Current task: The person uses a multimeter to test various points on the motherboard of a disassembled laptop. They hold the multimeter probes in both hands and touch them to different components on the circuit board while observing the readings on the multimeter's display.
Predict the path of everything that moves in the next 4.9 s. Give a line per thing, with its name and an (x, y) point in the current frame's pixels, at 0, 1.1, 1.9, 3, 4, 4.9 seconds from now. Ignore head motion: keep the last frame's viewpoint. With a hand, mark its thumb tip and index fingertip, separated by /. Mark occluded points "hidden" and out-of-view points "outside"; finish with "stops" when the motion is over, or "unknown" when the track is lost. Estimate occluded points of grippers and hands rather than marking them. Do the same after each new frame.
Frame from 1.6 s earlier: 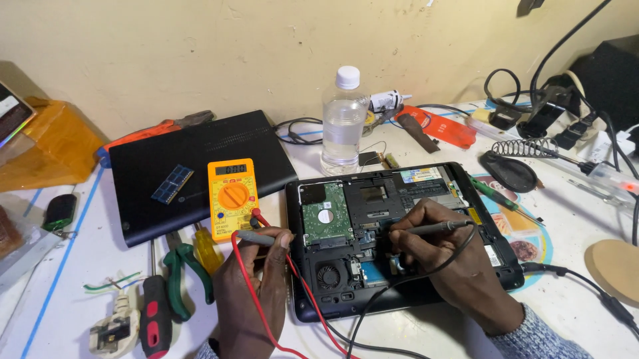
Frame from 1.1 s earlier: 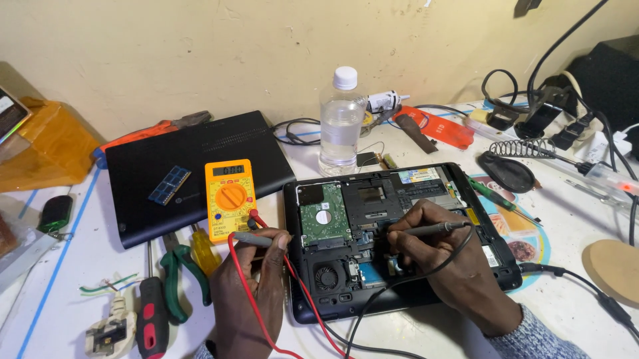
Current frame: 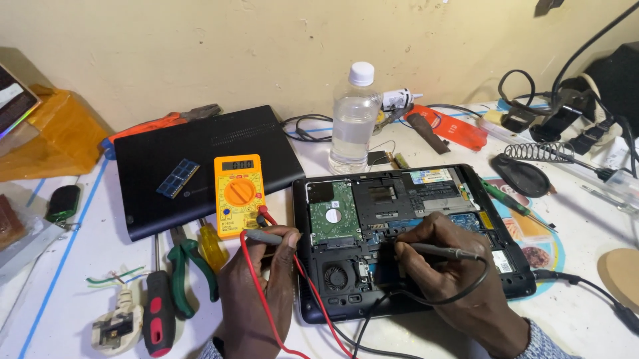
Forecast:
open black laptop with exposed motherboard: (407, 239) (407, 239) (407, 239) (412, 273) (421, 271) (414, 283)
multimeter probe with red lead: (267, 237) (269, 239) (261, 238) (242, 236) (314, 242) (302, 249)
multimeter probe with black lead: (435, 251) (431, 253) (432, 270) (497, 314) (560, 269) (537, 226)
left hand: (292, 238)/(296, 238) (291, 238)/(295, 238) (287, 236)/(294, 239) (275, 241)/(284, 242) (333, 248)/(339, 240) (324, 253)/(328, 266)
right hand: (400, 246)/(408, 254) (399, 249)/(401, 254) (400, 261)/(395, 253) (452, 303)/(444, 298) (493, 268)/(519, 230) (486, 233)/(495, 198)

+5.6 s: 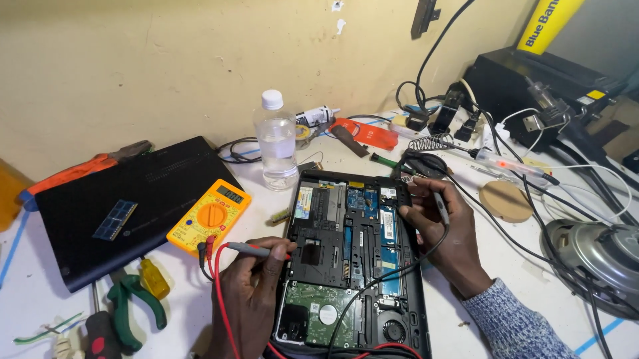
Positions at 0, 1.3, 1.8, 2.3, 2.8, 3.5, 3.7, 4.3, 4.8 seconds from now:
multimeter probe with red lead: (253, 249) (303, 258) (301, 257) (302, 258) (301, 258) (301, 258) (300, 258) (349, 183) (335, 176)
multimeter probe with black lead: (439, 204) (417, 206) (408, 191) (402, 192) (396, 193) (394, 195) (392, 196) (431, 187) (405, 190)
left hand: (278, 248)/(292, 249) (327, 266)/(333, 266) (325, 265)/(331, 262) (326, 266)/(331, 265) (326, 265)/(332, 267) (326, 266)/(331, 267) (326, 266)/(331, 268) (359, 185)/(358, 199) (353, 178)/(354, 191)
right hand: (405, 207)/(414, 183) (390, 205)/(390, 214) (382, 189)/(387, 197) (378, 190)/(380, 200) (373, 191)/(375, 206) (372, 192)/(376, 208) (372, 192)/(375, 207) (407, 179)/(396, 191) (387, 183)/(382, 194)

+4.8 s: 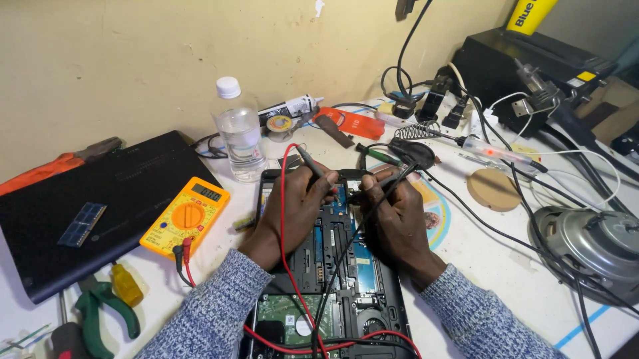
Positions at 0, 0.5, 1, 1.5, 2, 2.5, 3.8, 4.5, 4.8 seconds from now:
open black laptop with exposed motherboard: (326, 263) (326, 263) (326, 263) (326, 263) (326, 263) (326, 263) (330, 277) (335, 281) (328, 272)
multimeter probe with red lead: (315, 168) (306, 167) (302, 165) (280, 162) (388, 216) (422, 198) (449, 307) (428, 248) (427, 257)
multimeter probe with black lead: (387, 181) (378, 182) (358, 170) (358, 180) (360, 188) (353, 181) (230, 233) (255, 231) (269, 211)
left hand: (332, 170)/(335, 183) (325, 168)/(331, 176) (324, 166)/(329, 173) (301, 160)/(311, 168) (351, 245)/(357, 232) (338, 202)/(343, 169) (250, 241)/(272, 255) (275, 249)/(290, 267) (282, 228)/(285, 251)
right hand: (368, 174)/(365, 186) (360, 179)/(355, 191) (335, 184)/(344, 185) (364, 209)/(369, 175) (375, 250)/(366, 199) (425, 173)/(398, 198) (398, 324)/(420, 285) (388, 260)/(399, 232) (382, 274)/(395, 247)

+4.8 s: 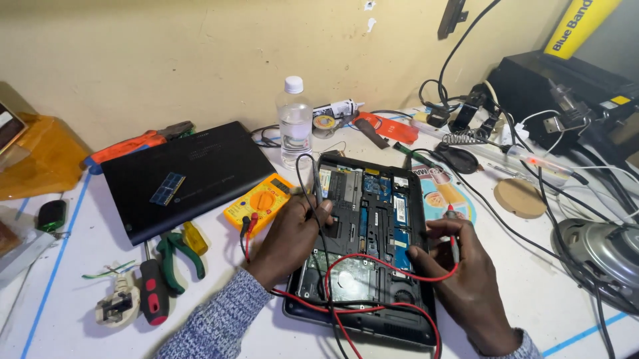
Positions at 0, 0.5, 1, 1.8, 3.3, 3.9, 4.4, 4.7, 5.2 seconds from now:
open black laptop with exposed motherboard: (363, 247) (339, 255) stops
multimeter probe with red lead: (454, 239) (386, 288) (404, 230) (375, 145) (518, 189) (514, 190) stops
multimeter probe with black lead: (318, 189) (321, 177) (328, 169) (313, 167) (383, 178) (381, 180) (371, 177) (381, 191) (390, 199)
left hand: (329, 203)/(329, 225) (326, 194)/(324, 216) (327, 187)/(325, 200) (315, 181)/(317, 201) (400, 193)/(400, 195) (396, 196)/(396, 201) (390, 186)/(386, 191) (397, 206)/(399, 212) (400, 218)/(374, 227)
right hand: (413, 250)/(426, 230) (375, 327)/(365, 319) (396, 253)/(383, 241) (363, 162)/(368, 153) (491, 172)/(472, 191) (485, 172)/(467, 190) stops

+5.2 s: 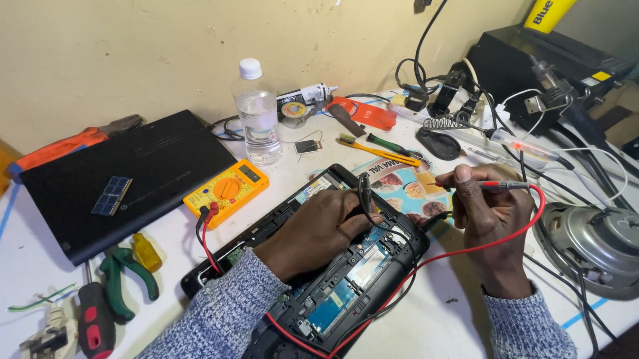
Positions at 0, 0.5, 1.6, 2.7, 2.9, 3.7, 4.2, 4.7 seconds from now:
open black laptop with exposed motherboard: (313, 266) (313, 266) (313, 266) (294, 262) (297, 251) (308, 257) stops
yellow digital multimeter: (226, 190) (226, 190) (226, 190) (226, 190) (226, 190) (229, 193) (204, 192) (184, 166)
multimeter probe with red lead: (493, 184) (493, 185) (521, 198) (343, 241) (342, 224) (337, 206) (356, 227) (346, 248)
multimeter probe with black lead: (365, 196) (380, 206) (379, 207) (396, 189) stops
left hand: (376, 219)/(348, 230) (386, 225)/(372, 225) (363, 235)/(375, 198) (325, 330)/(328, 339) (327, 322)/(327, 324) (240, 213)/(209, 182) (211, 194)/(201, 184) (181, 161)/(173, 168)
right hand: (463, 166)/(445, 187) (462, 166)/(443, 187) (537, 183)/(482, 172) (321, 245)/(311, 248) (315, 226)/(322, 250) (314, 219)/(316, 212) (334, 233)/(326, 232) (338, 250)/(328, 237)

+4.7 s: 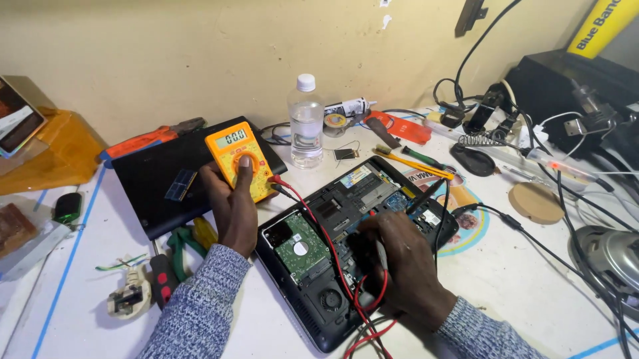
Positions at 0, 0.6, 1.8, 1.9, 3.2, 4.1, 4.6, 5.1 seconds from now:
yellow digital multimeter: (243, 163) (255, 178) (283, 183) (274, 187) (296, 161) (283, 159) (280, 144) (303, 149)
multimeter probe with red lead: (379, 246) (394, 240) (421, 237) (424, 236) (447, 227) (411, 216) (404, 217) (414, 232)
left hand: (243, 157)/(233, 164) (252, 170)/(248, 172) (276, 183)/(276, 178) (266, 181)/(269, 173) (306, 179)/(296, 155) (289, 171)/(280, 157) (313, 167)/(288, 148) (327, 174)/(299, 146)
right hand: (372, 246)/(363, 234) (385, 232)/(378, 224) (409, 223)/(405, 217) (409, 226)/(401, 217) (425, 217)/(420, 211) (386, 211)/(385, 222) (384, 212)/(381, 225) (392, 222)/(387, 234)

